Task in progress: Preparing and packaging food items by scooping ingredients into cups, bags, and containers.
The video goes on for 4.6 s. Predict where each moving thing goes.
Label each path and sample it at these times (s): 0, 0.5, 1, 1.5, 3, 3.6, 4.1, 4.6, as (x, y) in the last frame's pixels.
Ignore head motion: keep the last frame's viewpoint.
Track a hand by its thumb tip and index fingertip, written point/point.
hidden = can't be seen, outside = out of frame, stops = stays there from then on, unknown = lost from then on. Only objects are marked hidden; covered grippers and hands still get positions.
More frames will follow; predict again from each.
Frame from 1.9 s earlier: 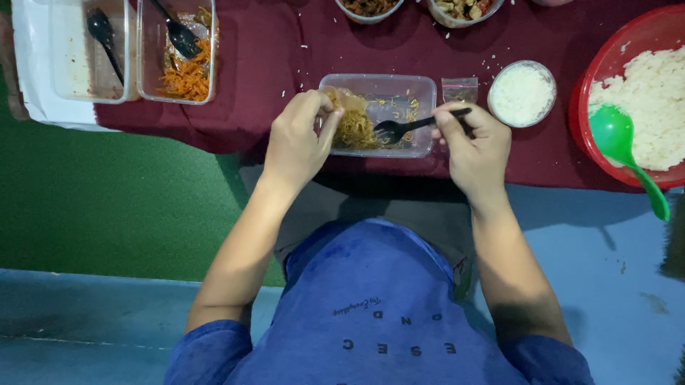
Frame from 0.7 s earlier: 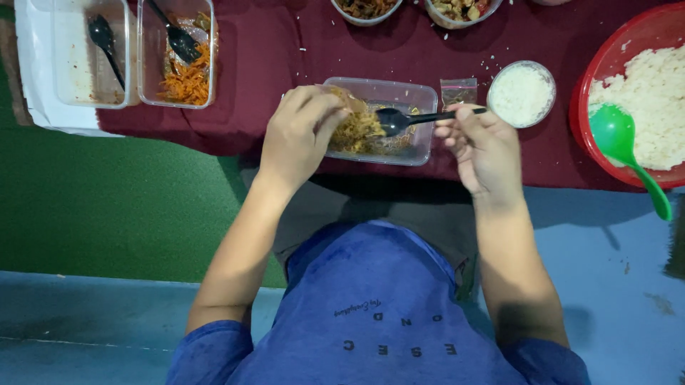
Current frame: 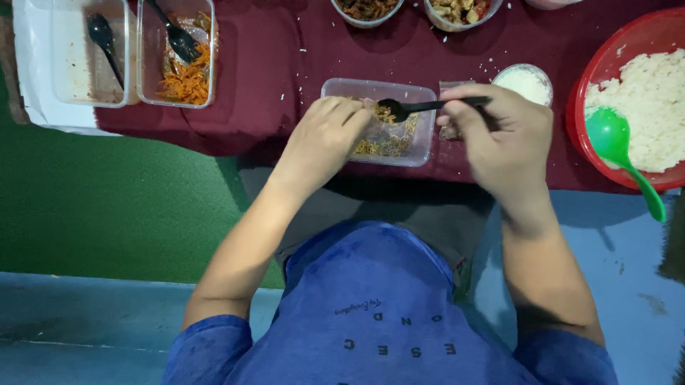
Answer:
black plastic spork: (426, 106) (407, 97) (395, 113) (401, 118) (437, 127) (438, 128) (429, 125) (440, 121)
small zip bag of golden fried shreds: (362, 111) (358, 112) (362, 115) (366, 115) (370, 118) (369, 116) (366, 117) (346, 109)
left hand: (368, 129)/(370, 111) (365, 126)/(367, 123) (376, 128)/(374, 127) (368, 127)/(365, 128) (371, 130)/(368, 129) (374, 125)/(367, 126) (372, 130)/(367, 130) (336, 116)/(342, 118)
right hand: (453, 97)/(444, 95) (415, 86)/(413, 97) (399, 104)/(394, 101) (407, 118)/(399, 115) (459, 122)/(456, 121) (465, 127)/(457, 126) (452, 129)/(449, 124) (462, 110)/(456, 114)

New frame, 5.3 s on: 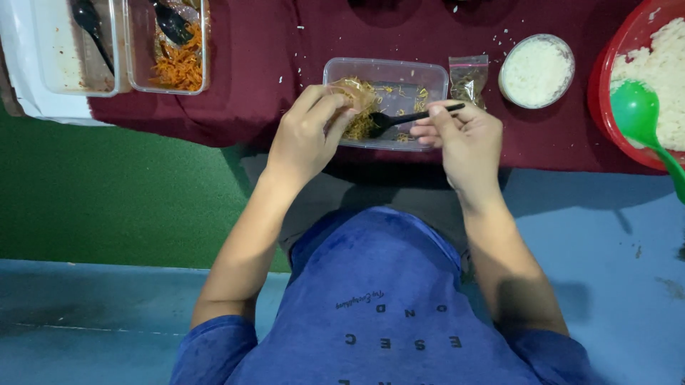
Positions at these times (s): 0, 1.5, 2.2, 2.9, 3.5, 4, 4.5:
black plastic spork: (411, 117) (422, 97) (425, 108) (465, 81) (478, 90) (473, 98) (464, 108)
small zip bag of golden fried shreds: (345, 96) (375, 99) (372, 98) (387, 103) stops
left hand: (353, 108)/(348, 105) (385, 115)/(385, 114) (383, 110)/(375, 108) (368, 110)/(379, 105) (376, 108)/(378, 104) (369, 102)/(377, 104) (382, 103)/(378, 108)
right hand: (436, 107)/(428, 105) (417, 100)/(413, 93) (432, 119)/(435, 111) (498, 79)/(489, 76) (530, 93)/(517, 90) (522, 95)/(509, 95) (493, 118)/(487, 113)

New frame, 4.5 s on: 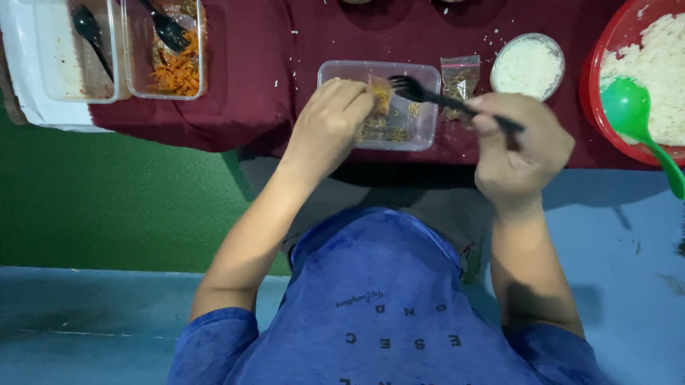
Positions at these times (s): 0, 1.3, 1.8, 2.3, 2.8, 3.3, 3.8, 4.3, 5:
black plastic spork: (449, 103) (450, 102) (428, 101) (425, 106) (416, 98) (432, 101) (448, 97) (445, 109) (408, 120)
small zip bag of golden fried shreds: (376, 96) (348, 89) (363, 94) (367, 100) (368, 106) (372, 103) (373, 102) (357, 91) (349, 96)
left hand: (372, 101)/(368, 106) (344, 97)/(342, 99) (358, 100)/(351, 110) (371, 110)/(372, 112) (375, 110)/(376, 106) (373, 110)/(364, 112) (370, 108)/(365, 113) (350, 99)/(348, 102) (345, 107)/(342, 108)
right hand: (478, 112)/(473, 108) (492, 96)/(484, 95) (453, 113)/(453, 107) (444, 101)/(441, 102) (432, 90)/(425, 91) (454, 104)/(453, 99) (480, 90)/(471, 91) (469, 96)/(460, 111) (438, 109)/(430, 106)

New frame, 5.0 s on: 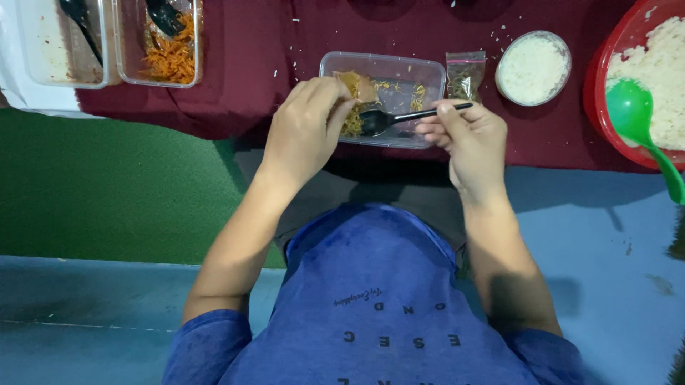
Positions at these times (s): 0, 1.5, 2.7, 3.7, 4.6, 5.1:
black plastic spork: (410, 115) (417, 91) outside stops
clear rectangular container of golden fried shreds: (382, 99) (382, 99) (382, 99) (374, 94) (240, 26) (240, 26)
small zip bag of golden fried shreds: (353, 90) (374, 99) (401, 168) (407, 166) (404, 153) (381, 127)
left hand: (349, 101)/(346, 101) (376, 93)/(370, 103) (401, 165)/(403, 156) (320, 80)/(311, 85) (319, 124)/(311, 113) (374, 112)/(377, 120)
right hand: (442, 105)/(434, 102) (439, 98)/(437, 93) (404, 165)/(407, 161) (421, 164)/(422, 167) (417, 145)/(415, 145) (436, 126)/(445, 120)

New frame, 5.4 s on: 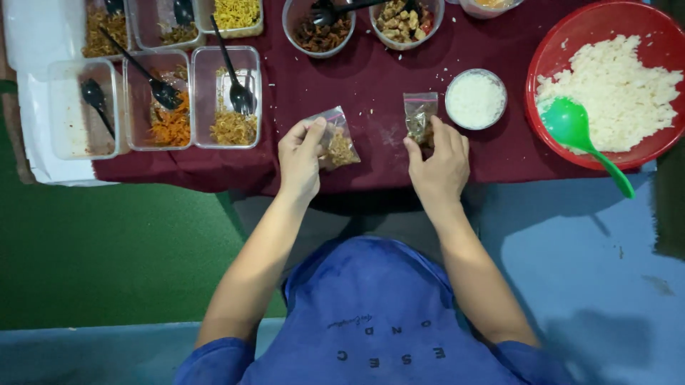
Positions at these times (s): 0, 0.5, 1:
small zip bag of golden fried shreds: (333, 140) (348, 144) (343, 147)
small zip bag of dark greenish food: (421, 119) (391, 125) (361, 136)
left hand: (322, 120)/(327, 127) (341, 127)/(343, 124) (363, 137)/(360, 130)
right hand: (409, 139)/(433, 118) (393, 145)/(401, 137) (373, 155)/(386, 139)

